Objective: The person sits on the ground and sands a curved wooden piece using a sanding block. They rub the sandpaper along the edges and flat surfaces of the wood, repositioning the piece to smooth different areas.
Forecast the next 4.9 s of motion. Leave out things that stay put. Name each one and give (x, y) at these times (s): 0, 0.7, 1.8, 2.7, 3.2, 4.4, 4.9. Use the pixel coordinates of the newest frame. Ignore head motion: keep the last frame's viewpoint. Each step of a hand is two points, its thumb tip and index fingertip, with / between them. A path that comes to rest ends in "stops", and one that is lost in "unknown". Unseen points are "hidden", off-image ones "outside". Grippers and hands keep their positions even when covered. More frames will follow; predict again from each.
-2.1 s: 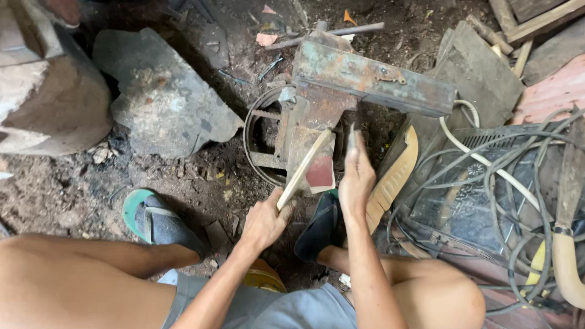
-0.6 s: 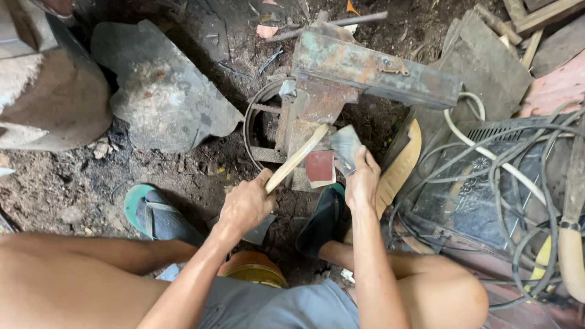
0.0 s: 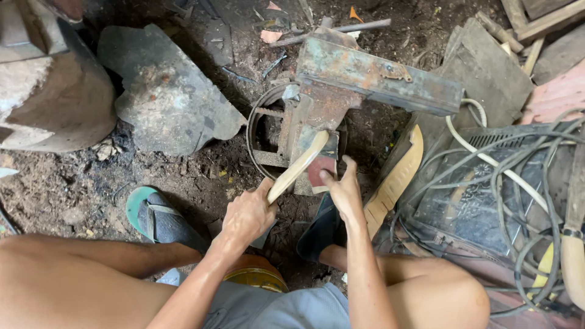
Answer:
curved wooden sheath with hooked tip: (275, 192) (273, 194) (243, 203) (248, 200) stops
red sandpaper block: (321, 171) (313, 152) (316, 143) (316, 167) (320, 140) (321, 132) (324, 135)
left hand: (271, 201)/(272, 189) (268, 202)/(270, 184) (280, 182)/(279, 175) stops
right hand: (326, 169)/(347, 155) (316, 170)/(313, 143) (310, 173)/(307, 154) (313, 175)/(308, 156) (313, 168)/(308, 149) (313, 155)/(307, 137) (329, 144)/(323, 129)

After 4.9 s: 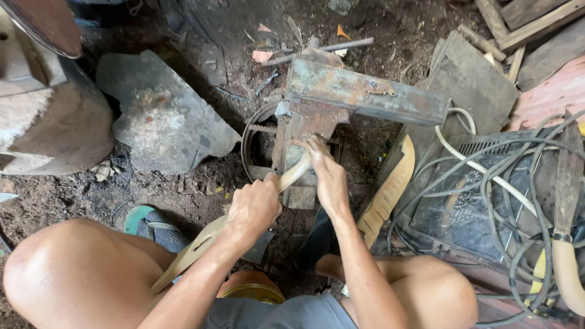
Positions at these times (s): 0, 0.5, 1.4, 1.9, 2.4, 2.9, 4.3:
curved wooden sheath with hooked tip: (242, 210) (239, 214) (241, 212) (240, 211) (242, 208) (240, 209) (254, 214)
red sandpaper block: (314, 147) (300, 175) (312, 152) (314, 152) (317, 146) (316, 152) (281, 194)
left hand: (272, 193)/(270, 184) (273, 199)/(270, 189) (270, 191)/(269, 190) (272, 192)/(271, 186) (274, 190)/(272, 183) (271, 192)/(270, 183) (261, 234)/(257, 199)
right hand: (319, 155)/(314, 141) (295, 178)/(290, 159) (307, 170)/(298, 156) (314, 160)/(307, 146) (324, 147)/(320, 133) (316, 165)/(307, 149) (277, 211)/(269, 187)

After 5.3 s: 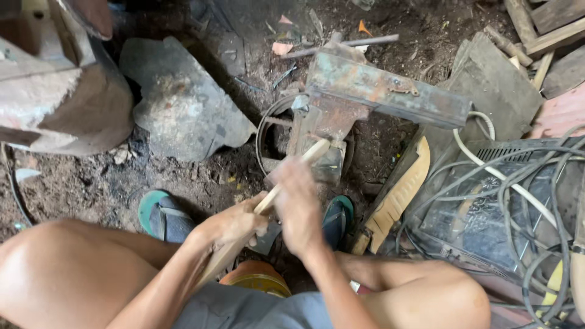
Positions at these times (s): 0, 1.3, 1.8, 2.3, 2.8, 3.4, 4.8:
curved wooden sheath with hooked tip: (261, 208) (287, 225) (288, 224) (281, 215) (264, 216) (276, 200) (287, 187)
red sandpaper block: (289, 175) (326, 159) (332, 157) (341, 168) (287, 192) (311, 169) (249, 214)
left hand: (265, 226)/(275, 201) (292, 244)/(291, 241) (296, 239)/(296, 237) (278, 193)/(294, 189) (264, 188)/(285, 193) (261, 180)/(292, 193) (266, 177)/(288, 190)
right hand: (293, 178)/(284, 167) (313, 177)/(310, 158) (324, 169)/(324, 151) (342, 183)/(345, 159) (277, 219)/(279, 188) (298, 187)/(301, 159) (237, 246)/(229, 217)

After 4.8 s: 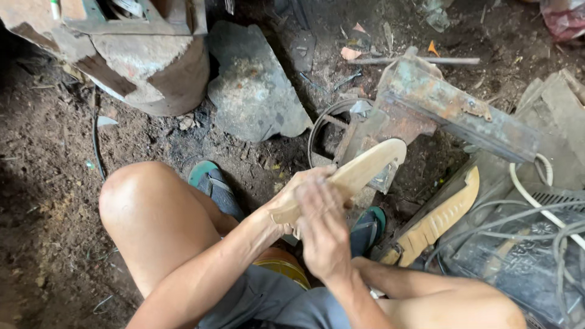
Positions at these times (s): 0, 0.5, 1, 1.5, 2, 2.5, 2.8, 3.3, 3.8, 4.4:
curved wooden sheath with hooked tip: (343, 183) (341, 183) (338, 188) (336, 190) (336, 193) (337, 190) (344, 189) (337, 189) (338, 192) (338, 199)
red sandpaper block: (313, 196) (304, 200) (362, 168) (353, 178) (359, 171) (367, 164) (404, 157) (389, 161) (359, 177) (399, 171)
left hand: (327, 168)/(342, 186) (336, 166)/(350, 192) (333, 169)/(348, 185) (327, 180)/(337, 190) (331, 183)/(343, 192) (325, 183)/(337, 192) (326, 179)/(339, 193) (322, 180)/(330, 192) (323, 183)/(329, 199) (324, 189)/(332, 196)
right hand: (294, 222)/(295, 194) (299, 220)/(299, 187) (352, 187)/(354, 164) (343, 194)/(338, 171) (351, 185)/(346, 166) (359, 179)/(352, 155) (390, 164)/(390, 142) (376, 173)/(372, 151) (352, 191)/(345, 174) (382, 180)/(378, 160)

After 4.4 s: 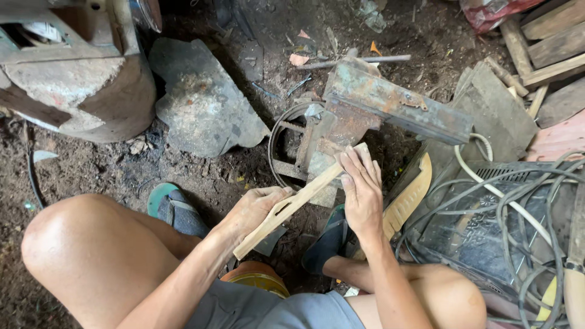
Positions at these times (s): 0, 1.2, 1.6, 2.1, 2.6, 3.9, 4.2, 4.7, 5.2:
curved wooden sheath with hooked tip: (302, 198) (299, 193) (293, 193) (298, 189) (303, 187) (307, 187) (311, 186) (336, 152) (325, 140)
red sandpaper block: (352, 164) (272, 217) (316, 167) (292, 187) (267, 209) (327, 177) (313, 192) (330, 181) (320, 194)
left hand: (286, 191)/(296, 197) (281, 176)/(296, 201) (280, 179)/(295, 202) (282, 190)/(293, 186) (281, 180)/(299, 178) (277, 182)/(298, 185) (283, 181)/(303, 176) (296, 182)/(319, 180) (296, 148)/(320, 163)
right hand: (338, 174)/(332, 155) (268, 227)/(259, 207) (307, 185)/(307, 157) (286, 208)/(284, 178) (267, 234)/(259, 204) (317, 191)/(317, 167) (302, 216)/(304, 190) (321, 209)/(327, 180) (311, 211)/(312, 187)

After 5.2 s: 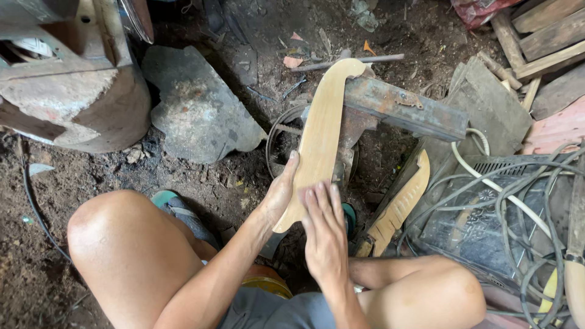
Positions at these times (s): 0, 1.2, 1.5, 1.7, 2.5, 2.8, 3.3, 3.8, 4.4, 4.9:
red sandpaper block: (317, 198) (319, 186) (328, 151) (327, 162) (319, 188) (327, 174) (322, 200) (339, 117) (333, 155) (306, 223)
left hand: (292, 154)/(316, 167) (295, 157)/(317, 167) (294, 157)/(318, 167) (294, 157)/(315, 163) (295, 159)/(317, 171) (297, 159)/(319, 169) (296, 158)/(318, 171) (296, 160)/(321, 173) (296, 158)/(320, 167) (296, 156)/(328, 170)
right hand: (308, 215)/(309, 191) (309, 198)/(312, 174) (319, 161)/(318, 141) (315, 175)/(316, 148) (310, 202)/(313, 177) (318, 189)/(317, 167) (311, 217)/(312, 190) (331, 128)/(329, 109) (327, 167)/(319, 145) (298, 248)/(300, 220)

